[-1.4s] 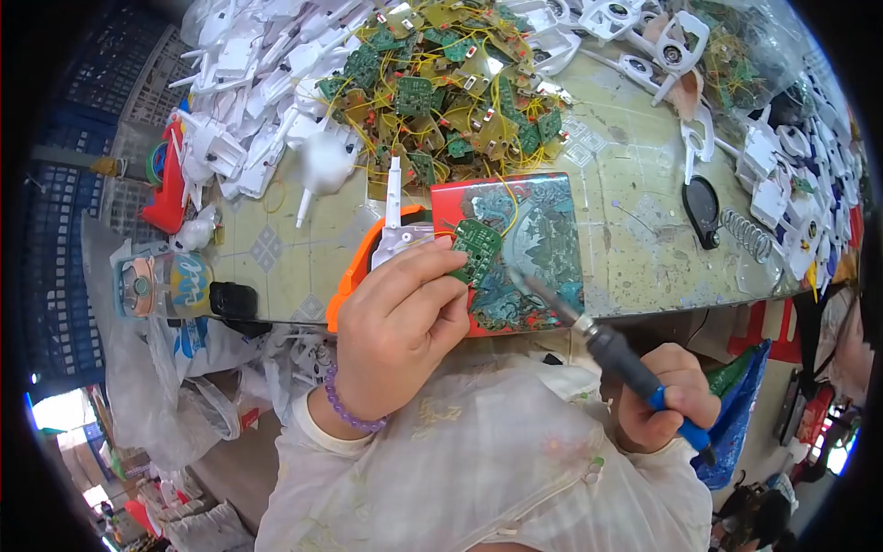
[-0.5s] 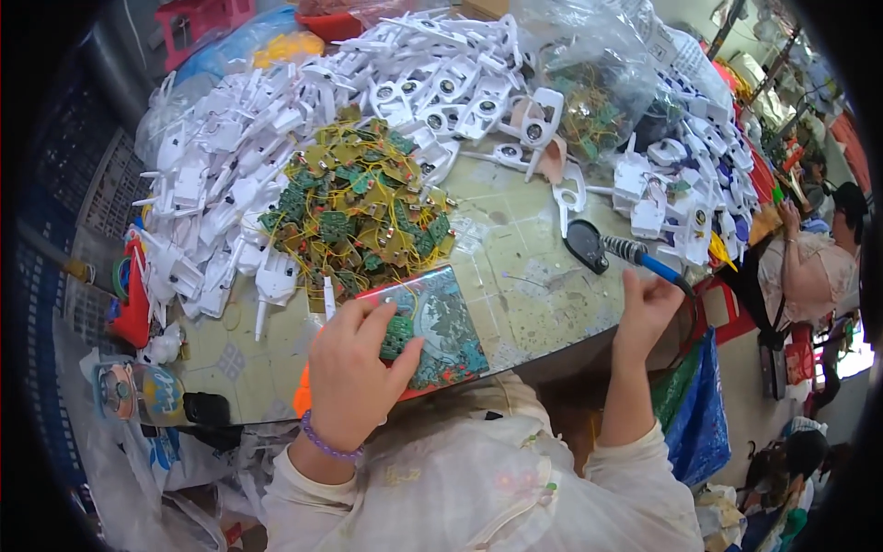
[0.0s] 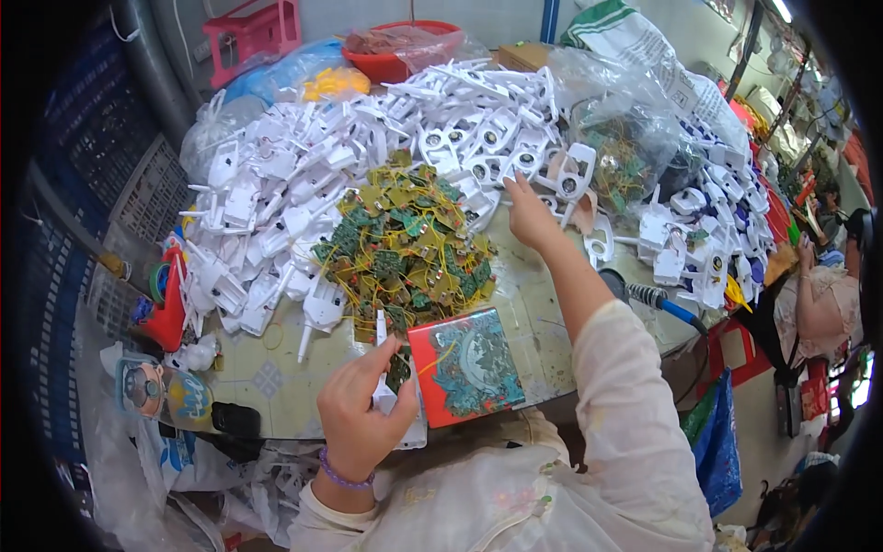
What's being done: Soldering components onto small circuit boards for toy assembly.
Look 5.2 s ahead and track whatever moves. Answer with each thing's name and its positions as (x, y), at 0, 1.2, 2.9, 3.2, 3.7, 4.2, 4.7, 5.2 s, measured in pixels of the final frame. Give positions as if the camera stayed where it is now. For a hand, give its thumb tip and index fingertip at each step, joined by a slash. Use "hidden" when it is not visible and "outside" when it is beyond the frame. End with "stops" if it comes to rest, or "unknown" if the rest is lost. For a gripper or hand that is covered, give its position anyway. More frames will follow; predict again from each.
blue-handled soldering iron: (660, 301) (660, 301) (660, 301) (662, 294) (604, 369) (540, 356) (536, 358) (528, 330)
green circuit board with yellow wires: (397, 370) (361, 391) hidden hidden hidden hidden hidden hidden
left hand: (406, 385)/(392, 342) (360, 405)/(355, 372) (444, 382)/(446, 373) (435, 385)/(437, 377) (452, 373)/(446, 372) (454, 374)/(454, 373) stops
right hand: (516, 206)/(508, 182) (407, 391)/(371, 368) (668, 323)/(685, 313) (676, 292)/(678, 285) (685, 409)/(679, 381) (615, 411)/(614, 379) (612, 413)/(610, 380) (593, 359)/(597, 346)

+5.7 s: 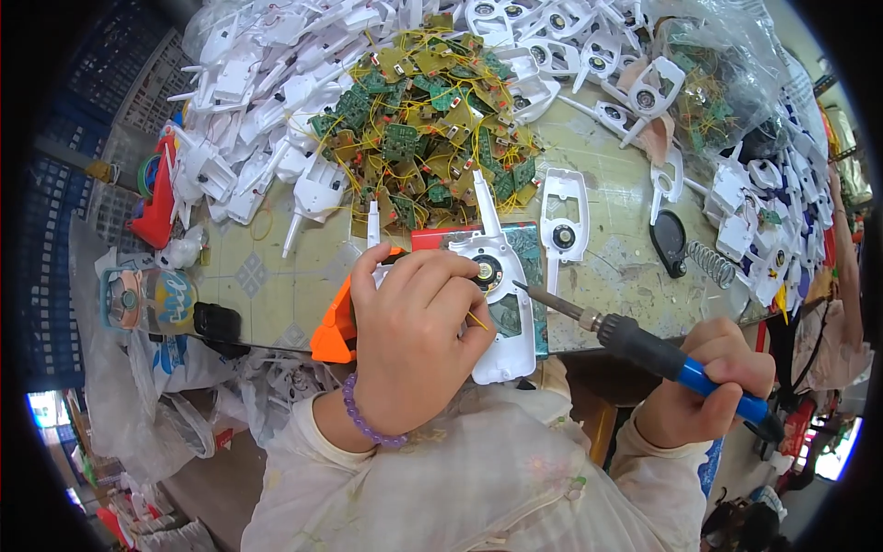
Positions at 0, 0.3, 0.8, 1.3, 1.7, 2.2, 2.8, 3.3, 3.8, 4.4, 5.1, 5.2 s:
blue-handled soldering iron: (644, 348) (650, 341) (656, 349) (651, 347) (638, 336) (623, 327) (615, 330) (607, 343) (650, 333) (736, 293) (720, 275) (720, 275)
white toy front shell with speaker: (498, 295) (498, 295) (498, 295) (498, 295) (498, 295) (498, 295) (498, 295) (498, 295) (498, 295) (498, 295) (466, 291) (455, 298)
left hand: (469, 306)/(469, 306) (467, 312)/(471, 296) (447, 290)/(453, 271) (459, 291)/(450, 291) (476, 289)/(470, 290) (472, 293)/(468, 292) (473, 298)/(469, 298) (477, 292)/(473, 295) (478, 291)/(474, 299) (395, 298)/(389, 267) (410, 319)/(400, 284) (392, 311)/(387, 280)
right hand: (725, 406)/(719, 361) (724, 380)/(712, 355) (723, 378)/(710, 360) (716, 377)/(703, 356) (708, 372)/(699, 347) (688, 364)/(680, 343) (675, 371)/(671, 347) (632, 376)/(647, 362) (704, 387)/(697, 355) (758, 300)/(754, 301) (522, 312)/(543, 271) (522, 305)/(537, 275)

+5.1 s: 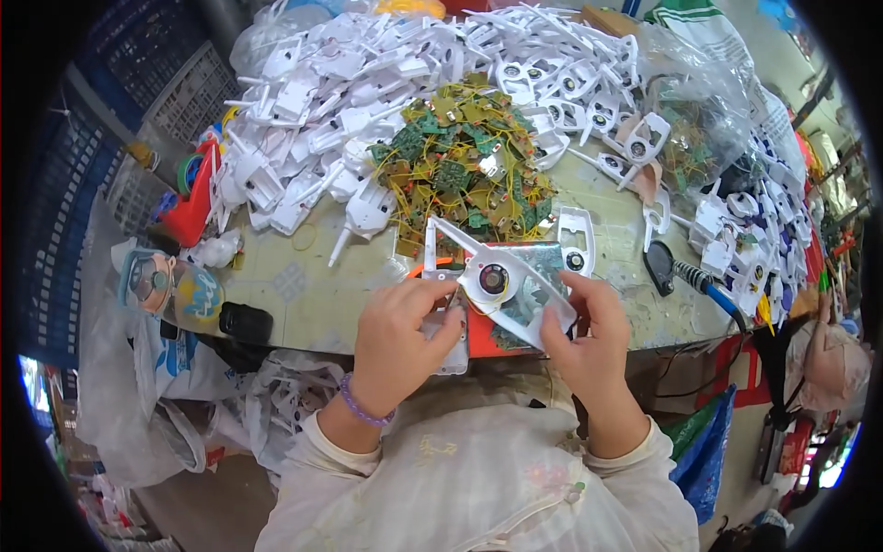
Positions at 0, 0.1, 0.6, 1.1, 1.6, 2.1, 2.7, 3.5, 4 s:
white toy back casing: (444, 324) (444, 324) (438, 304) (437, 316) (302, 444) hidden hidden hidden hidden
white toy front shell with speaker: (510, 287) (507, 287) (437, 303) (392, 328) (286, 450) hidden hidden hidden hidden
white toy back casing: (367, 211) (367, 211) (367, 211) (367, 211) (367, 211) (367, 211) (394, 326) (436, 297) (436, 303)
left hand: (456, 318)/(449, 288) (440, 311)/(439, 283) (401, 250)/(396, 245) (398, 251)/(406, 255) (274, 416)/(273, 417) (328, 279)/(328, 262) (311, 318)/(324, 297) (427, 348)/(457, 331) (444, 337)/(448, 318)
right hand: (548, 312)/(566, 276) (550, 303)/(565, 274) (431, 386)/(410, 368) (519, 395)/(521, 382) (616, 354)/(614, 344) (609, 320)/(612, 308) (556, 339)/(561, 324) (459, 390)/(440, 369) (569, 193)/(570, 180)

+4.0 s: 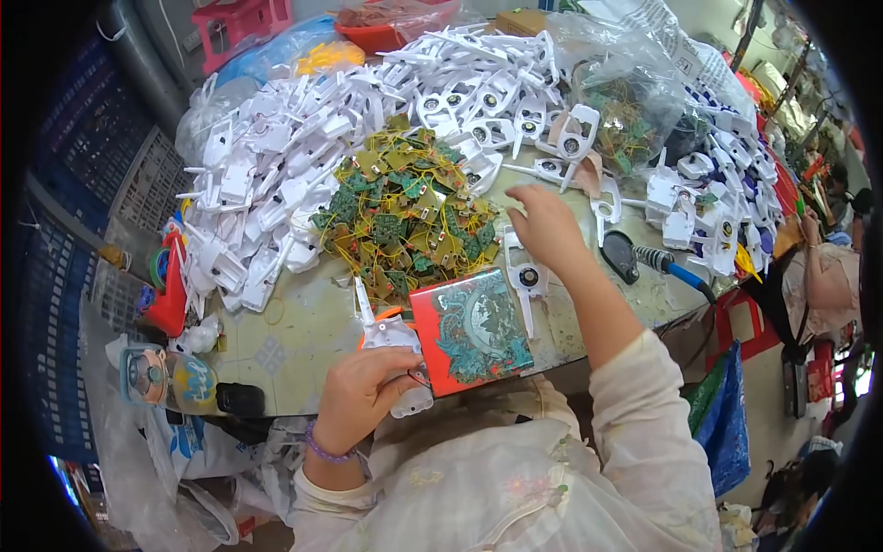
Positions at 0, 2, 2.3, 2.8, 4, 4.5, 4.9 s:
green circuit board with yellow wires: hidden (445, 319) (469, 314) (459, 326) (458, 326) (463, 328) (463, 334)
left hand: (415, 381)/(413, 363) (427, 346)/(420, 312) (381, 352)/(386, 333) (404, 396)/(413, 385) (440, 354)/(437, 344) (441, 361)/(438, 354) (441, 366)/(439, 360)
right hand: (512, 212)/(511, 198) (455, 319)/(451, 280) (476, 322)/(482, 297) (475, 360)/(472, 341) (478, 336)/(479, 309) (652, 299)/(672, 295) (691, 250)/(694, 246)

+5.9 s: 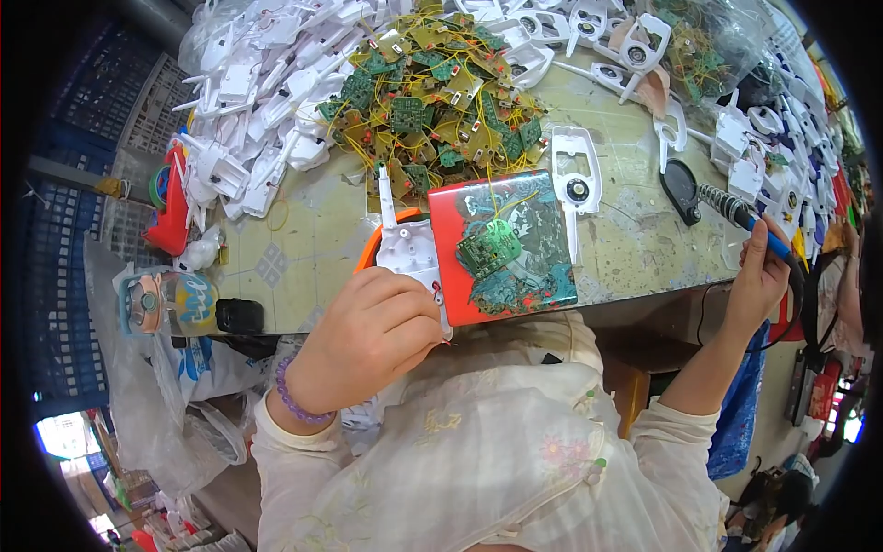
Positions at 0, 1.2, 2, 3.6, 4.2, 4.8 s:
blue-handled soldering iron: (745, 217) (797, 280) (611, 375) (578, 374) (644, 301) (622, 284)
white toy back casing: (411, 265) (413, 273) (406, 251) (406, 251) (413, 276) (408, 247)
left hand: (431, 342)/(437, 331) (436, 299)/(445, 286) (456, 284)/(456, 282) (456, 289)/(454, 285) (425, 318)/(435, 302) (471, 283)/(465, 275)
right hand: (760, 222)/(759, 217) (817, 328)/(822, 312) (640, 456)/(669, 420) (611, 445)/(625, 419) (703, 364)/(695, 334) (671, 344)/(678, 305)

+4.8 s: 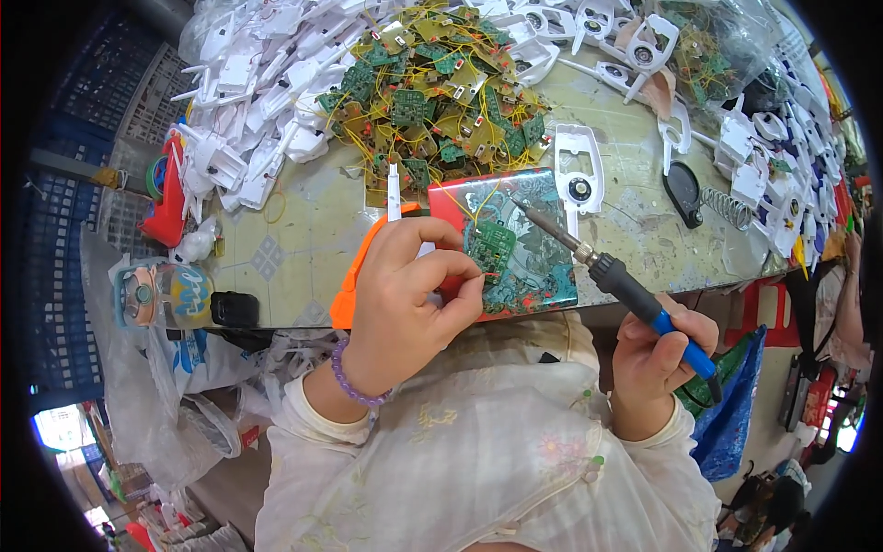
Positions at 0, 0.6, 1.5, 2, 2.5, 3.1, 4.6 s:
blue-handled soldering iron: (625, 288) (608, 352) (600, 362) (597, 365) (599, 363) (695, 292) (747, 219)
green circuit board with yellow wires: (488, 248) (492, 255) (493, 255) hidden hidden (487, 251) (410, 260)
right hand: (670, 349)/(678, 310) (650, 420)/(657, 384) (634, 429)/(646, 398) (628, 436)/(640, 404) (631, 432)/(643, 401) (707, 375)/(727, 346) (485, 255)/(477, 238)

